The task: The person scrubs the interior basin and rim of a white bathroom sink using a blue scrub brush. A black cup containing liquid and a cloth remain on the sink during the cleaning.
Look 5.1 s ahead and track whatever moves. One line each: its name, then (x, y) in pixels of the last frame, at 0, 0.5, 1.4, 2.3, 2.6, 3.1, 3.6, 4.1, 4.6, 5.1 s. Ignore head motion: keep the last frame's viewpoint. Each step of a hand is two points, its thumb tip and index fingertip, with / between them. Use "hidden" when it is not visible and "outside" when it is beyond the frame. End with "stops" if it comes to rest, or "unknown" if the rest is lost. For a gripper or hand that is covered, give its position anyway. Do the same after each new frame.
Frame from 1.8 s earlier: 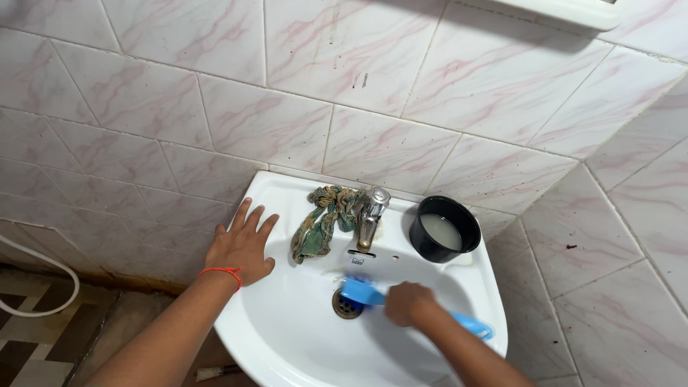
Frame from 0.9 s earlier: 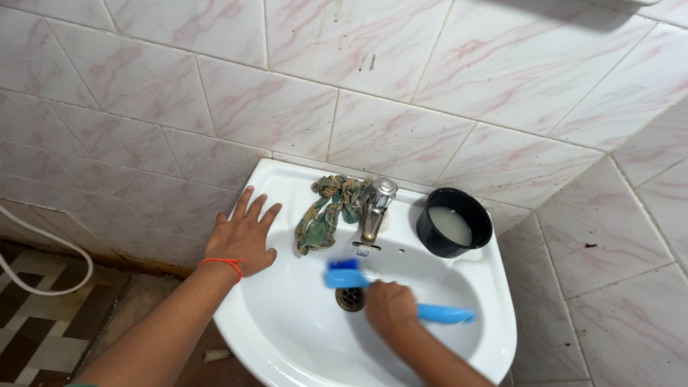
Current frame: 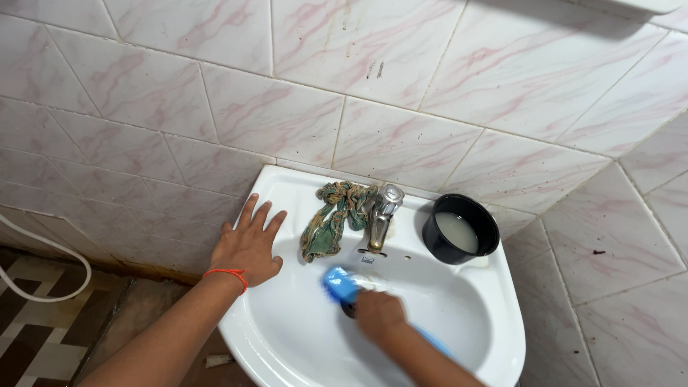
blue scrub brush: (382, 316) (411, 315) (417, 289) (356, 306) (480, 306) (446, 308) (390, 293) (466, 308) (390, 301) (416, 308)
right hand: (363, 304)/(366, 299) (385, 304)/(387, 304) (396, 299)/(398, 298) (339, 307)/(344, 307) (443, 309)/(445, 306) (416, 303)/(415, 300) (368, 295)/(370, 289) (432, 298)/(431, 299) (366, 282)/(370, 280) (388, 281)/(392, 280)

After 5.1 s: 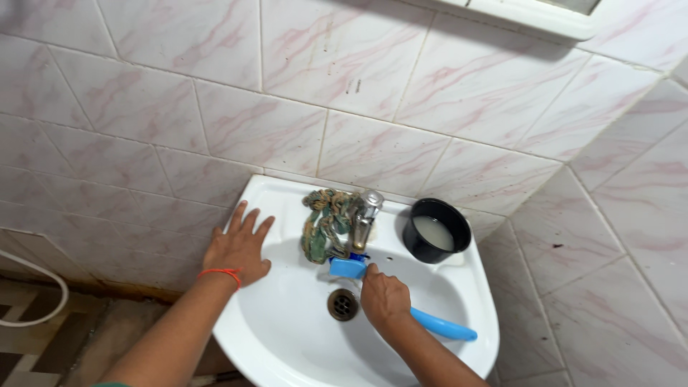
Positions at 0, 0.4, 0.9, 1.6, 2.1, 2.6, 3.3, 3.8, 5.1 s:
blue scrub brush: (398, 305) (464, 321) (345, 296) (323, 302) (312, 301) (382, 330) (314, 313) (339, 344) (439, 334)
left hand: (265, 264)/(269, 217) (265, 267)/(270, 218) (275, 255)/(269, 215) (272, 254)/(271, 215) (273, 249)/(271, 216) (274, 248)/(273, 215) (277, 248)/(273, 218) (280, 248)/(273, 217) (282, 258)/(274, 216)
right hand: (371, 281)/(374, 280) (428, 301)/(432, 300) (319, 279)/(325, 280) (305, 285)/(317, 306) (297, 287)/(311, 313) (375, 329)/(356, 316) (298, 298)/(304, 308) (323, 346)/(334, 346) (394, 348)/(407, 347)

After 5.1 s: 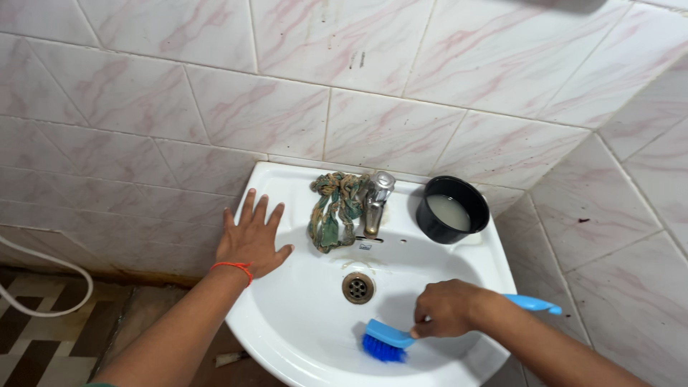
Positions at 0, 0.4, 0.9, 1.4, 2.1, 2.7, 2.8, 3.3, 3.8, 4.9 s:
blue scrub brush: (457, 318) (368, 308) (353, 310) (355, 310) (434, 293) (439, 295) (366, 312) (362, 301) (365, 313) (362, 310)
left hand: (289, 247)/(278, 203) (292, 252)/(292, 206) (285, 254)/(294, 208) stops
right hand: (410, 334)/(424, 331) (346, 316)/(365, 312) (333, 316)/(346, 324) (334, 310)/(354, 330) (396, 331)/(426, 323) (395, 333)/(425, 328) (347, 324)/(378, 327) (335, 319)/(365, 319) (337, 324)/(371, 327) (327, 333)/(360, 328)

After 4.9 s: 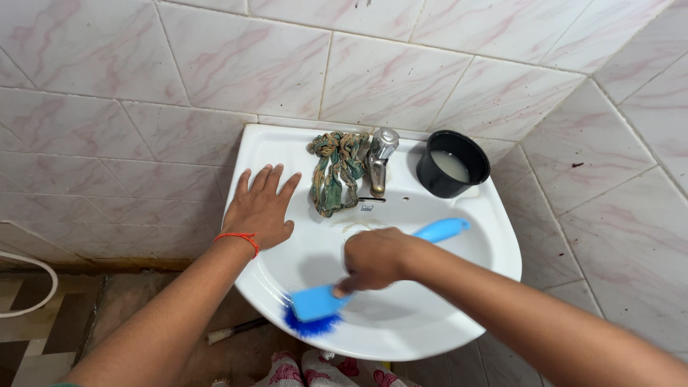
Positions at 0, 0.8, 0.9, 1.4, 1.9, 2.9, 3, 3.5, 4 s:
blue scrub brush: (374, 271) (403, 276) (417, 279) (334, 247) (329, 244) (460, 250) (471, 231) (373, 237) (338, 262)
left hand: (287, 224)/(296, 173) (286, 223)/(293, 171) (291, 218)/(292, 171) (272, 163)/(280, 158) (286, 204)/(283, 179) (273, 222)/(284, 202) (278, 224)/(287, 201) (368, 257)/(355, 227) (349, 269)/(350, 260)
right hand: (343, 296)/(374, 288) (371, 311)/(409, 298) (385, 312)/(419, 301) (299, 269)/(330, 259) (294, 289)/(316, 261) (440, 298)/(462, 271) (447, 279)/(460, 254) (366, 201)/(366, 195) (445, 251)/(448, 237)

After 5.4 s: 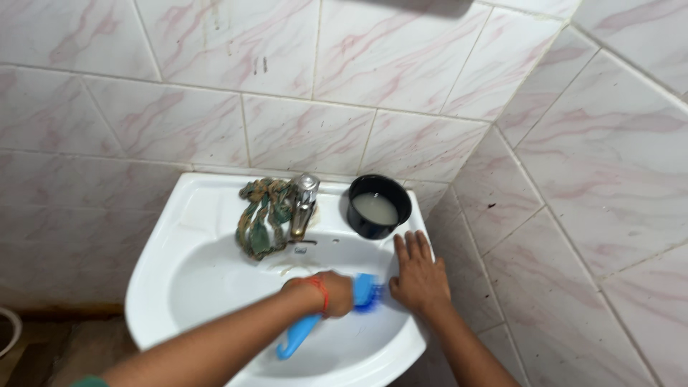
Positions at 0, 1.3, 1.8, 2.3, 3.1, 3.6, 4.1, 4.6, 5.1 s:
blue scrub brush: (326, 307) (326, 295) (321, 274) (310, 248) (283, 251) (323, 302) (321, 300) (326, 311) (325, 315)
left hand: (335, 305)/(330, 308) (342, 286)/(340, 288) (310, 285)/(322, 265) (322, 263)/(342, 256) (300, 267)/(302, 263) (349, 291)/(357, 291) (347, 294)/(348, 290) (339, 303)/(339, 281) (334, 311)/(346, 282)
right hand: (395, 281)/(399, 234) (392, 277)/(397, 235) (393, 277)/(396, 236) (393, 277)/(396, 236) (391, 276)/(396, 237) (388, 256)/(398, 238) (382, 255)/(398, 236) stops

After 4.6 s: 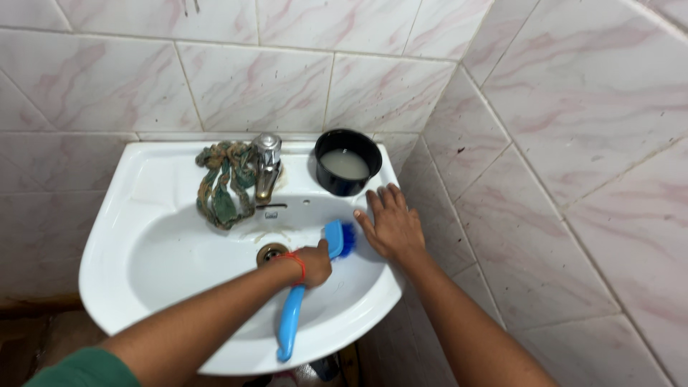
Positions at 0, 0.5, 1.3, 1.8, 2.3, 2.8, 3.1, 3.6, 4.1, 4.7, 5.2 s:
blue scrub brush: (308, 276) (306, 280) (287, 298) (281, 283) (289, 291) (277, 298) (282, 272) (288, 274) (292, 278) (297, 289) (295, 286)
left hand: (320, 267)/(319, 245) (314, 274)/(325, 246) (309, 287)/(304, 290) (293, 275)/(292, 274) (302, 290)/(297, 289) (288, 299)/(281, 297) (299, 278)/(292, 277) (309, 275)/(299, 274) (310, 281)/(298, 280) (318, 289)/(300, 289) (316, 287)/(298, 288)
right hand: (357, 212)/(372, 190) (356, 216)/(372, 193) (355, 218)/(370, 194) (352, 240)/(367, 205) (354, 252)/(365, 216) stops

